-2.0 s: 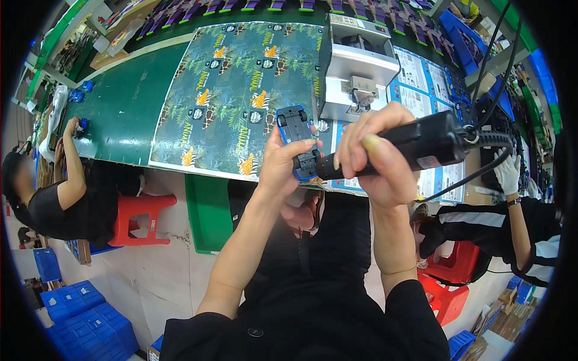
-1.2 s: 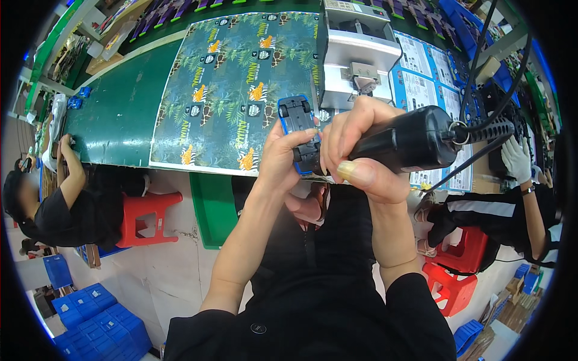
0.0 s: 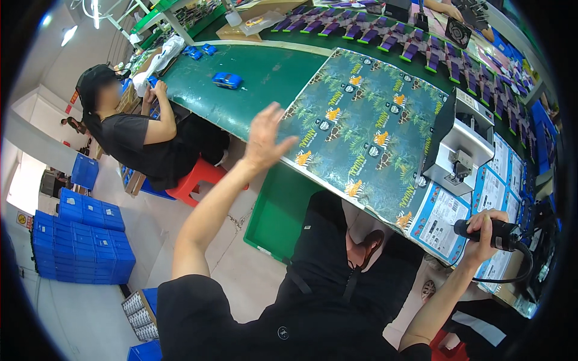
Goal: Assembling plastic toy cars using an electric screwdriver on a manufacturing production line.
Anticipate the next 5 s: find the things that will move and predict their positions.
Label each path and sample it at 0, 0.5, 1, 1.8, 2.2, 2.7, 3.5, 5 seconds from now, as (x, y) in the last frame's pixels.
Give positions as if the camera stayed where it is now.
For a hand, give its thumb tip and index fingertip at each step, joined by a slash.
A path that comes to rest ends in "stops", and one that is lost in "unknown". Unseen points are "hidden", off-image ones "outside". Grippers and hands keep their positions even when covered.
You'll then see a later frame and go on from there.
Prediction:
black electric screwdriver: (488, 233) (502, 286) (511, 303) (502, 257) (509, 182) (502, 164) (481, 225) (470, 232)
blue toy car: hidden (535, 227) (522, 221) (417, 229) (405, 211) (410, 220) (409, 217) (406, 217)
left hand: (296, 141)/(287, 112) (481, 234)/(488, 219) (522, 217)/(515, 198) (414, 205)/(416, 213) (408, 194)/(410, 198) (416, 214)/(413, 211) (420, 207)/(416, 206) (419, 211)/(417, 205)
right hand: (485, 218)/(488, 216) (498, 283)/(497, 274) (498, 304)/(504, 292) (517, 262)/(513, 244) (512, 159)/(510, 159) (492, 136)/(489, 148) (495, 221)/(488, 208) (455, 228)/(468, 216)

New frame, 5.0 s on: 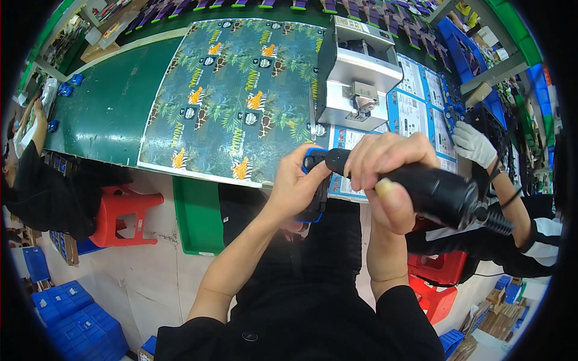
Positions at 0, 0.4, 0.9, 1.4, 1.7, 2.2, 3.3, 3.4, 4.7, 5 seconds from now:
black electric screwdriver: (405, 183) (399, 185) (449, 116) (423, 99) (427, 184) (398, 172) (442, 190) (442, 188) (449, 177) (449, 180)
blue toy car: (312, 185) (313, 185) (283, 149) (288, 154) (294, 152) (297, 153) (278, 103) (280, 102) (54, 108) (54, 108)
blue toy car: hidden hidden hidden hidden hidden hidden hidden hidden (453, 131) (464, 87)
left hand: (332, 162)/(328, 157) (334, 163)/(329, 158) (279, 130)/(286, 123) (299, 147)/(283, 117) (307, 146)/(290, 115) (310, 146)/(295, 115) (294, 116)/(282, 90) (298, 122)/(279, 84) (459, 133)/(451, 116) (474, 87)/(464, 74)
right hand: (381, 186)/(395, 163) (376, 200)/(393, 170) (461, 96)/(450, 89) (416, 71)/(412, 79) (455, 181)/(436, 162) (383, 180)/(372, 160) (440, 192)/(435, 179) (437, 185)/(435, 175) (431, 168)/(437, 164) (437, 168)/(442, 165)

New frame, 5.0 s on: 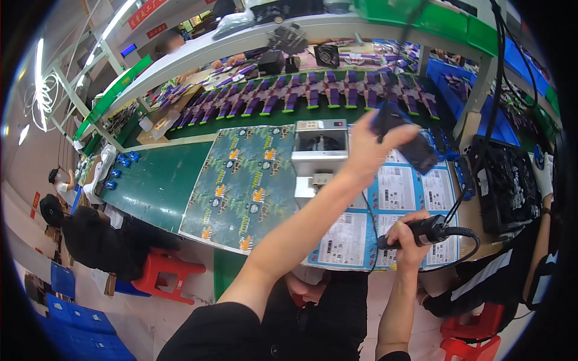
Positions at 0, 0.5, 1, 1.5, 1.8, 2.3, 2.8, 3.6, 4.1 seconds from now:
black electric screwdriver: (415, 234) (376, 192) (321, 160) (294, 221) (289, 224) (284, 235) (292, 237) (321, 180) (289, 230)
blue toy car: (404, 138) (265, 232) (262, 240) (264, 241) (264, 243) (263, 242) (266, 243) (264, 226) (265, 225)
left hand: (413, 133)/(403, 125) (263, 206)/(274, 213) (282, 222)/(286, 220) (288, 224)/(292, 220) (290, 227)/(293, 222) (294, 229)/(295, 223) (290, 224)/(291, 218) (278, 220)/(275, 204) (284, 220)/(279, 204)
right hand: (397, 226)/(406, 222) (370, 170)/(369, 172) (296, 149)/(310, 154) (292, 210)/(296, 204) (285, 215)/(289, 208) (269, 241)/(285, 227) (276, 236)/(289, 223) (299, 163)/(309, 176) (268, 225)/(278, 222)

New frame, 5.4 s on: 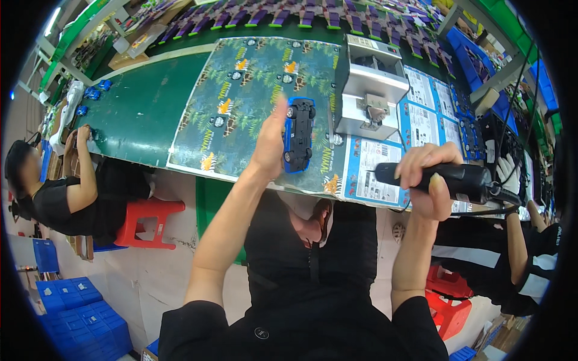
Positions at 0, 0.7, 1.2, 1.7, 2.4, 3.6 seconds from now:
black electric screwdriver: (433, 178) (429, 170) (429, 169) (473, 207) (487, 212) (415, 143)
blue toy car: (298, 135) (277, 125) (128, 103) hidden hidden hidden
blue toy car: hidden hidden hidden (480, 139) (452, 133) (324, 176)
left hand: (278, 100)/(310, 114) (294, 161)/(299, 114) (172, 138)/(151, 119) (452, 146)/(452, 130) (460, 125)/(452, 109) (331, 155)/(333, 149)
right hand: (434, 182)/(429, 160) (415, 157)/(422, 152) (420, 156)/(423, 152) (466, 206)/(464, 196) (492, 211)/(485, 201) (423, 126)/(415, 120)

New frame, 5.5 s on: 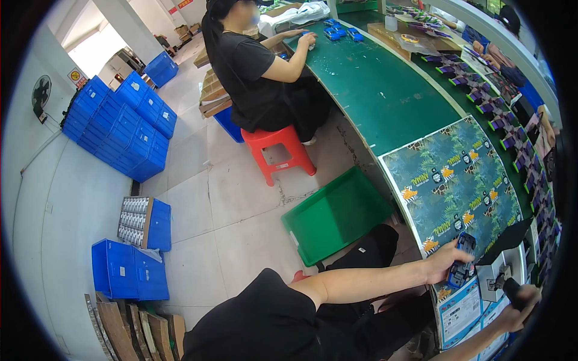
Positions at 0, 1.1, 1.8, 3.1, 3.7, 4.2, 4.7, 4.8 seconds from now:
black electric screwdriver: (517, 296) (493, 319) (486, 316) (481, 338) (480, 340) (480, 341) (475, 355) outside
blue toy car: (461, 261) (466, 266) (472, 268) (495, 224) (493, 215) (454, 170) (413, 69) (413, 69)
left hand: (471, 253)/(472, 247) (463, 272)/(468, 254) (464, 273)/(469, 260) (487, 207)/(495, 218) (481, 221)/(487, 212) (430, 194)/(454, 170) (439, 181)/(447, 155) (460, 226)/(477, 205)

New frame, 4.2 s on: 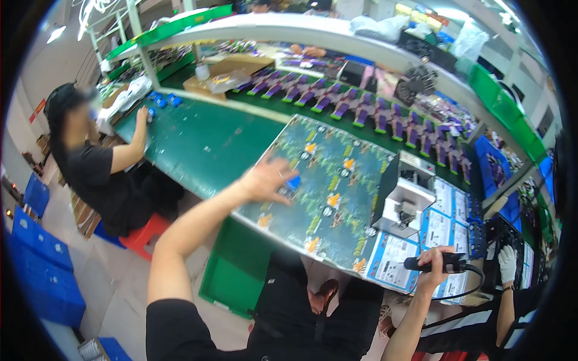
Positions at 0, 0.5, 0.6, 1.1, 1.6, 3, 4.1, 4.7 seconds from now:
black electric screwdriver: (436, 263) (444, 274) (456, 283) (468, 297) (466, 302) (443, 214) (440, 209) (438, 202)
blue toy car: (284, 180) (205, 121) (205, 121) hidden hidden hidden hidden hidden
blue toy car: hidden hidden hidden (470, 236) (475, 244) (327, 236) (330, 238) (274, 235)
left hand: (288, 205)/(297, 172) (285, 192)/(278, 168) (326, 214)/(326, 190) (473, 231)/(462, 226) (477, 247)/(474, 232) (341, 230)/(336, 222) (347, 225)/(341, 223) (273, 217)/(271, 209)
right hand: (437, 250)/(439, 252) (447, 262)/(446, 263) (460, 275)/(458, 272) (454, 293)/(460, 288) (465, 299)/(464, 294) (429, 201)/(438, 203) (433, 191)/(435, 197) (428, 183)/(433, 189)

